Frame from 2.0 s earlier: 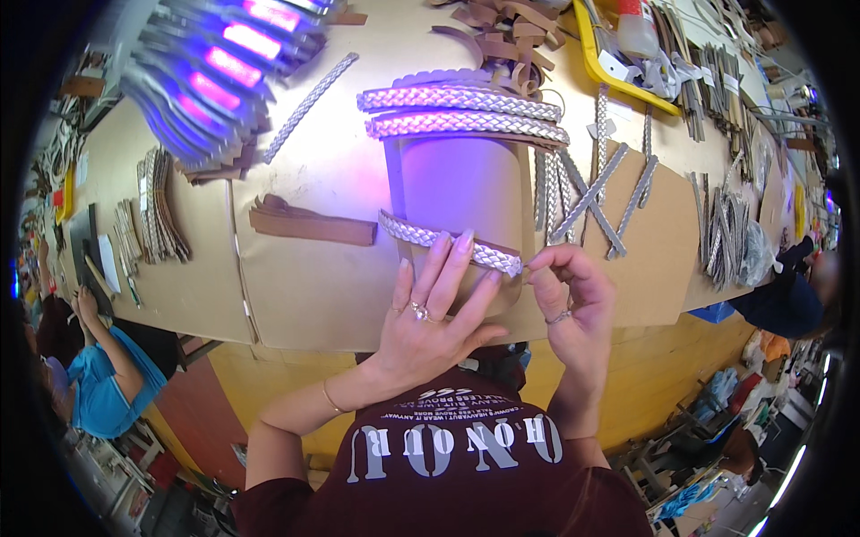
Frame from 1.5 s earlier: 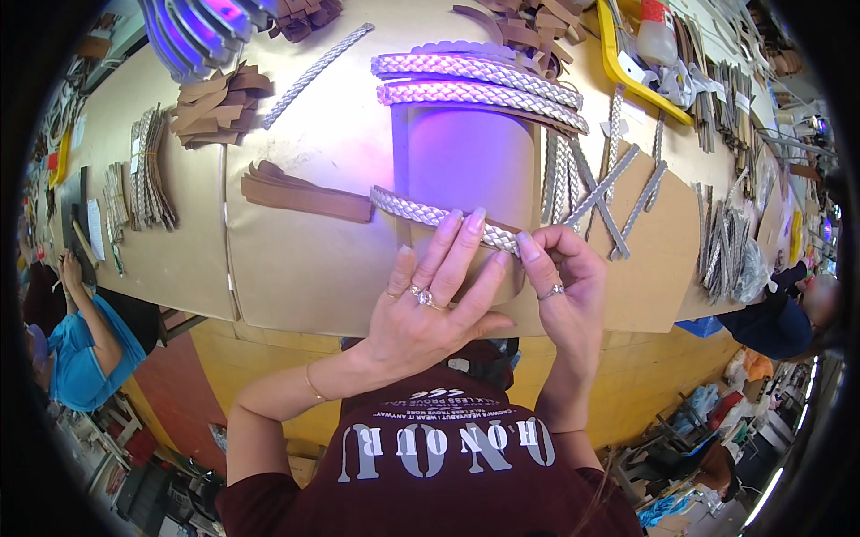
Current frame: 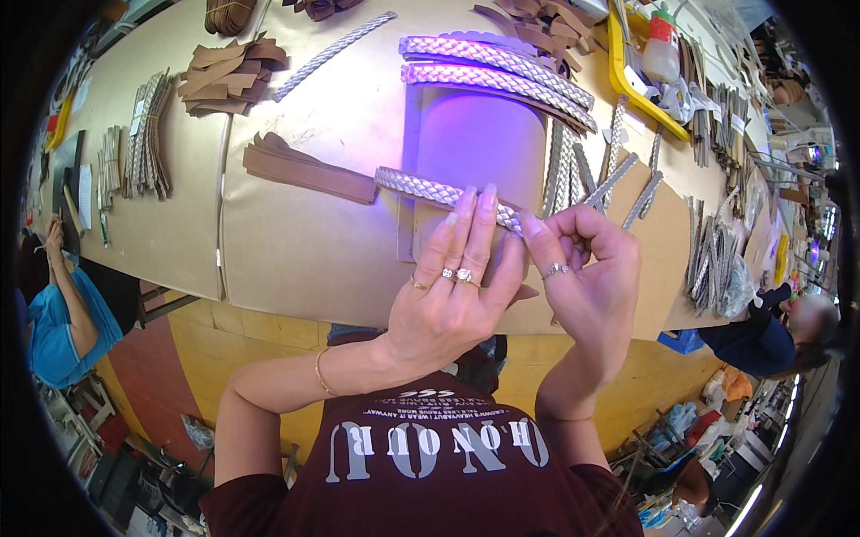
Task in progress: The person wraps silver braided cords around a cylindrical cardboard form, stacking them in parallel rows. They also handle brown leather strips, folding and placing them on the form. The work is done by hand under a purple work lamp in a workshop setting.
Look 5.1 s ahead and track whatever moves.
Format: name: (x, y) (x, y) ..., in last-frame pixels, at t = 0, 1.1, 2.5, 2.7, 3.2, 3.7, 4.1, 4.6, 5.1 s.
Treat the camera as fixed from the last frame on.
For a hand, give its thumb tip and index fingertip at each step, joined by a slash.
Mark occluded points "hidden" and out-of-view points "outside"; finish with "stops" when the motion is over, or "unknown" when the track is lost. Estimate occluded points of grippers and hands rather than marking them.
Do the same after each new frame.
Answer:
silver braided cord with leather backing: (450, 197) (459, 189) (470, 195) (470, 196) (455, 202) (466, 204) (478, 201) stops
left hand: (527, 278)/(500, 234) (493, 289)/(497, 234) (509, 279)/(504, 230) (511, 282)/(504, 237) (500, 299)/(498, 232) (508, 290)/(496, 227) (513, 297)/(501, 225) (528, 295)/(511, 213) (523, 293)/(515, 214)
right hand: (528, 219)/(540, 240) (522, 215)/(518, 247) (538, 203)/(528, 227) (534, 213)/(529, 237) (527, 213)/(524, 233) (524, 210)/(534, 228) (540, 210)/(545, 220) (541, 199)/(547, 210) (536, 202)/(542, 217)

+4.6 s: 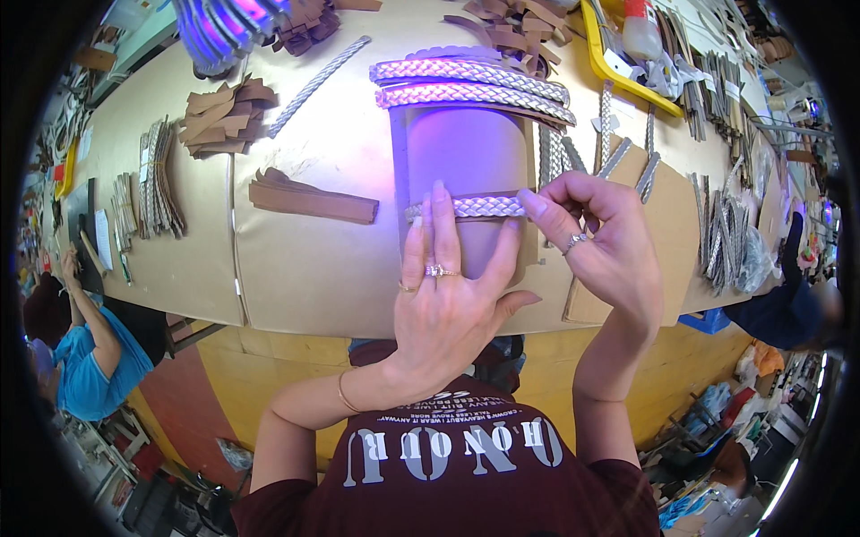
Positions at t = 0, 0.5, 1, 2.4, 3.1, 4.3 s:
silver braided cord with leather backing: (468, 207) (466, 209) (463, 207) (463, 214) (464, 215) (518, 108)
left hand: (530, 294)/(501, 217) (525, 293)/(504, 218) (531, 288)/(497, 212) (532, 290)/(495, 224) (527, 288)/(501, 218) (549, 184)/(481, 70)
right hand: (525, 201)/(535, 210) (524, 204)/(534, 216) (515, 195)/(522, 209) (516, 203)/(525, 210) (514, 197)/(523, 208) (580, 111)/(576, 130)

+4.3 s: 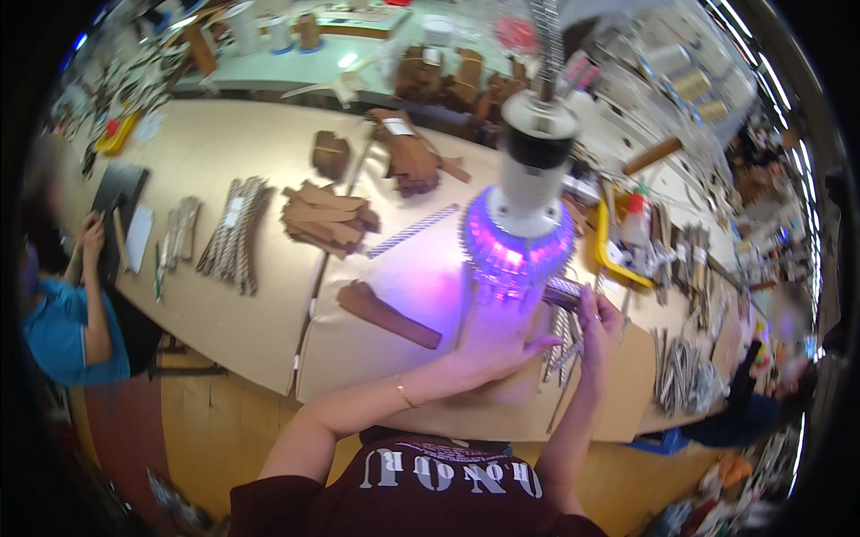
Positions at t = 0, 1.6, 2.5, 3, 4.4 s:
silver braided cord with leather backing: (551, 293) (527, 284) stops
bundle of brown leather strips: (387, 315) (388, 307) (384, 303) (383, 304) (458, 338)
left hand: (561, 342)/(538, 266) (352, 309)/(347, 299) (356, 298)/(345, 292) (356, 305)/(343, 295) (454, 355)/(458, 329)
right hand: (584, 293)/(578, 305) (374, 314)/(378, 297) (372, 311)/(375, 293) (372, 313)/(377, 295) (478, 365)/(478, 354)

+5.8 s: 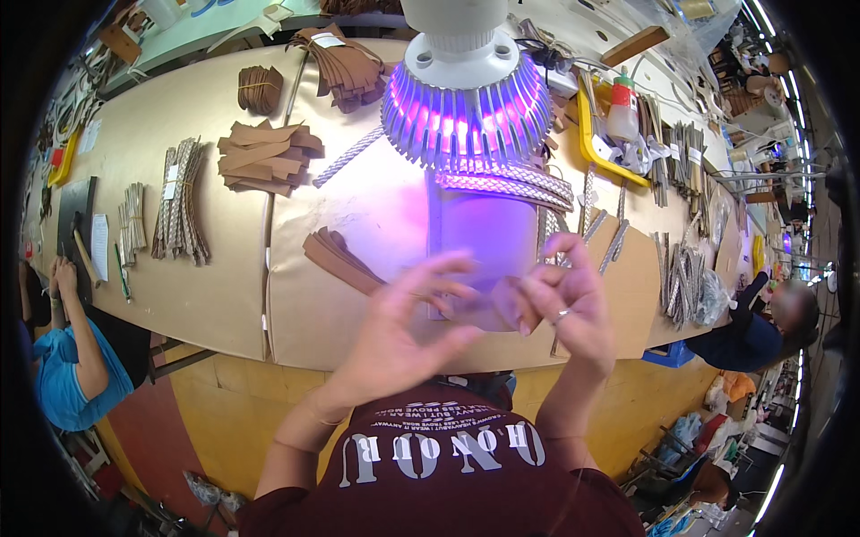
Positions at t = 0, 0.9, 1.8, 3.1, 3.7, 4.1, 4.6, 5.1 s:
bundle of brown leather strips: (345, 264) (345, 264) (363, 256) (405, 303) (383, 280) (328, 267) stops
brown leather strip: (511, 302) (501, 232) stops
brown leather strip: hidden hidden hidden hidden (410, 314) (537, 376) (482, 302) (516, 275)
left hand: (474, 332)/(471, 277) (456, 229)/(443, 212) (311, 259)/(310, 240) (401, 309)/(410, 298) (349, 240)/(363, 240) (273, 234)/(253, 220) (480, 319)/(494, 261) (468, 274)/(467, 254)
right hand: (535, 285)/(544, 258) (553, 230)/(578, 199) (358, 271)/(375, 240) (436, 306)/(427, 294) (442, 326)/(447, 315) (551, 374)/(563, 357) (488, 345)/(515, 279) (558, 275)/(567, 254)

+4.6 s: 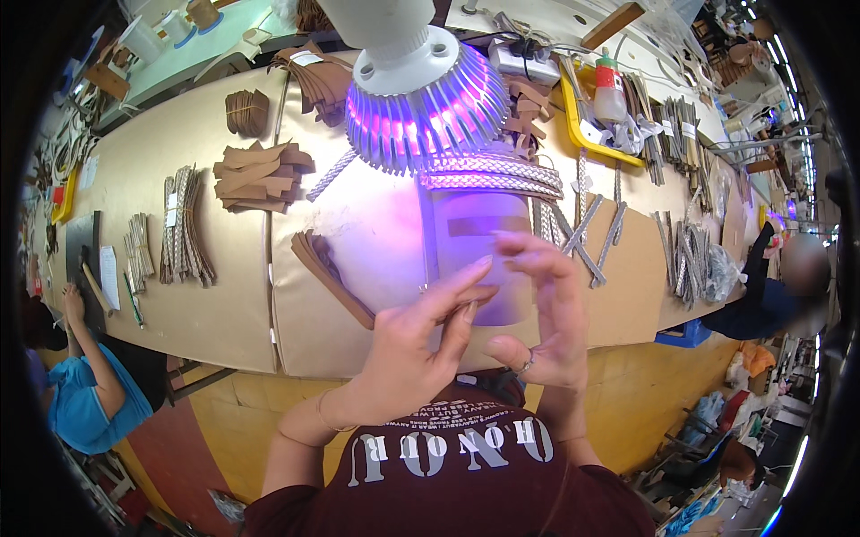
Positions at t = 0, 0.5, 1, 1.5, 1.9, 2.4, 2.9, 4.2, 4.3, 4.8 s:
bundle of brown leather strips: (331, 278) (331, 278) (331, 278) (329, 272) (356, 280) (391, 303) (361, 322) (373, 301) (348, 302) (329, 263)
brown leather strip: (473, 298) (510, 268) (491, 254) stops
brown leather strip: hidden hidden hidden hidden hidden hidden hidden (420, 316) (424, 328) (442, 349)
left hand: (475, 315)/(482, 256) (463, 272)/(461, 252) (407, 257)/(394, 234) (264, 273)/(259, 260) (317, 234)/(354, 204) (386, 303)/(426, 257) (405, 314)/(430, 265) (358, 276)/(403, 259) (316, 266)/(347, 243) (303, 250)/(272, 220)
right hand: (481, 340)/(503, 273) (553, 264)/(561, 242) (565, 239)/(578, 223) (349, 304)/(343, 261) (384, 333)/(383, 281) (419, 306)/(417, 280) (434, 314)/(433, 297) (445, 323)/(445, 318) (454, 339)/(467, 327) (473, 305)/(477, 293)

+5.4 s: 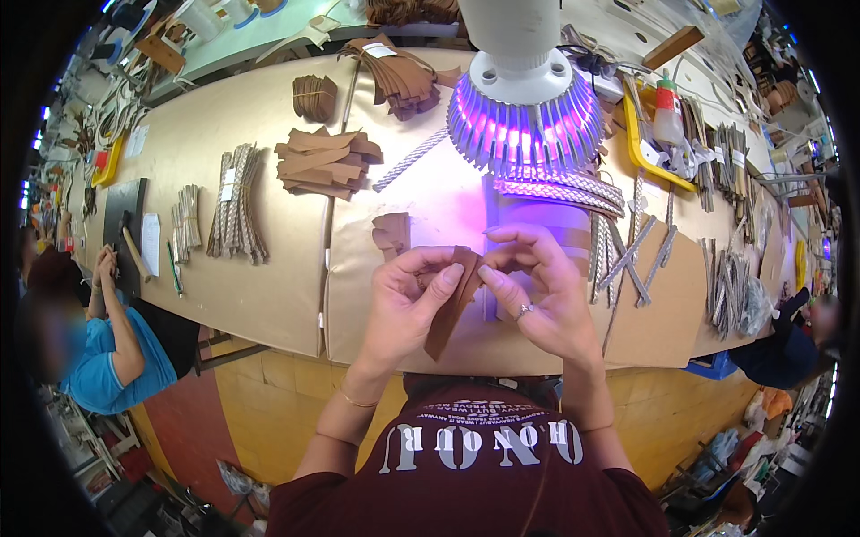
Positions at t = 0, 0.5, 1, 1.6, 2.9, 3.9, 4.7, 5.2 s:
brown leather strip: (454, 298) (457, 278) (591, 353) (514, 329) (561, 334) (553, 292) stops
brown leather strip: hidden hidden (341, 251) (397, 205) stops
left hand: (459, 276)/(463, 254) (434, 264)/(438, 246) (301, 231)/(287, 218) (487, 317)/(490, 313) (543, 323)/(549, 311) (466, 284)/(459, 264) (477, 279)/(481, 261) (571, 324)/(577, 284)
right hand: (486, 280)/(491, 237) (471, 273)/(486, 234) (605, 358)/(645, 302) (520, 336)/(527, 288) (559, 334)/(564, 281) (633, 280)/(643, 271) (639, 230)/(654, 222) (641, 245)/(636, 223)

